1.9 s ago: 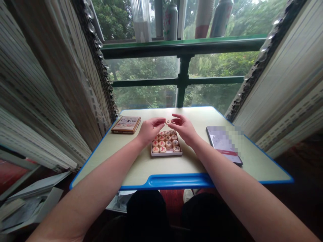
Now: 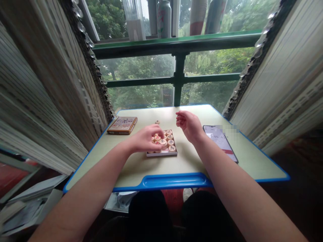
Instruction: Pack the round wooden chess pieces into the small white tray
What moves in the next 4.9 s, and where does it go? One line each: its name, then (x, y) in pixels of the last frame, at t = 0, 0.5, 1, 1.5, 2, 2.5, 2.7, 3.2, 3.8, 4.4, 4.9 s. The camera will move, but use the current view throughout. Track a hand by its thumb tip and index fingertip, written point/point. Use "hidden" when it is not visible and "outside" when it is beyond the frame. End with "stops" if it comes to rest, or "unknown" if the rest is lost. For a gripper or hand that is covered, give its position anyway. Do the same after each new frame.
round wooden chess piece: (163, 142) (164, 144) (165, 147) stops
left hand: (163, 145)/(162, 140) (165, 149)/(165, 144) (165, 149)/(166, 147) (160, 145)/(166, 150) (159, 145)/(166, 150) (155, 139)/(161, 142) (150, 130)/(152, 133) (150, 129)/(152, 134) (150, 128)/(155, 132) (151, 115)/(161, 124) (141, 111)/(150, 112)
right hand: (179, 111)/(178, 113) (179, 110)/(179, 112) (181, 108)/(181, 110) (180, 110)/(179, 112) (179, 111)/(178, 112) (174, 115)/(173, 116) (166, 136)/(163, 136) (160, 149)/(159, 150) (163, 135)/(161, 137) (164, 124)/(165, 117) (165, 122)/(162, 122)

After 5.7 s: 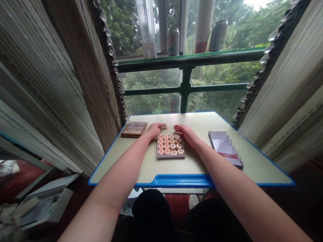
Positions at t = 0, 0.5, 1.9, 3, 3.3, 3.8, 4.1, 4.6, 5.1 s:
round wooden chess piece: (166, 127) (164, 129) (173, 132) (177, 134) (174, 133) (173, 133) hidden hidden hidden
small white tray: (171, 147) (171, 147) (171, 147) (171, 147) (168, 141) stops
left hand: (160, 131)/(166, 125) (162, 130)/(166, 129) (174, 133)/(173, 127) (163, 126)/(159, 135) (160, 123)/(158, 132) (160, 124)/(158, 126) (161, 128)/(160, 126) (165, 130)/(169, 132) (164, 137)/(169, 142)
right hand: (177, 125)/(173, 127) (176, 127)/(172, 129) (174, 133)/(173, 131) (175, 133)/(177, 125) (174, 133)/(175, 124) (173, 135)/(171, 129) (173, 143)/(169, 141) (173, 145)/(169, 141) (176, 140)/(171, 143)

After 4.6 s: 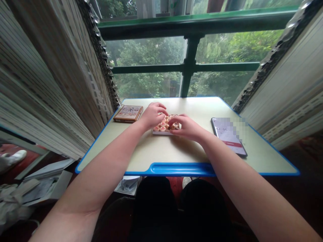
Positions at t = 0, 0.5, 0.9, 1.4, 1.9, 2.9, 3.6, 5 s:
left hand: (163, 115)/(168, 117) (163, 122)/(168, 128) (164, 123)/(167, 128) (163, 122)/(168, 127) (162, 120)/(168, 124) (159, 118)/(164, 122) (156, 112)/(158, 113) (158, 120)/(160, 120)
right hand: (172, 131)/(168, 126) (176, 126)/(171, 129) (177, 125)/(172, 128) (173, 125)/(170, 125) (176, 122)/(171, 123) (174, 125)/(170, 125) (181, 115)/(178, 116) (181, 118)/(179, 117)

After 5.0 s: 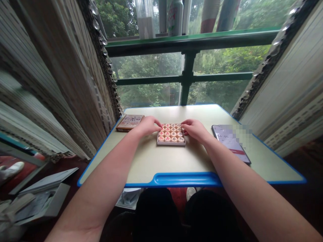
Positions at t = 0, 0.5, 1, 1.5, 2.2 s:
left hand: (160, 129)/(161, 128) (161, 126)/(159, 126) (161, 126)/(160, 126) (161, 125)/(161, 126) (162, 119)/(164, 119)
right hand: (182, 126)/(180, 125) (182, 127)/(179, 126) (182, 126)/(180, 126) (180, 128)/(178, 128) (181, 120)/(179, 118)

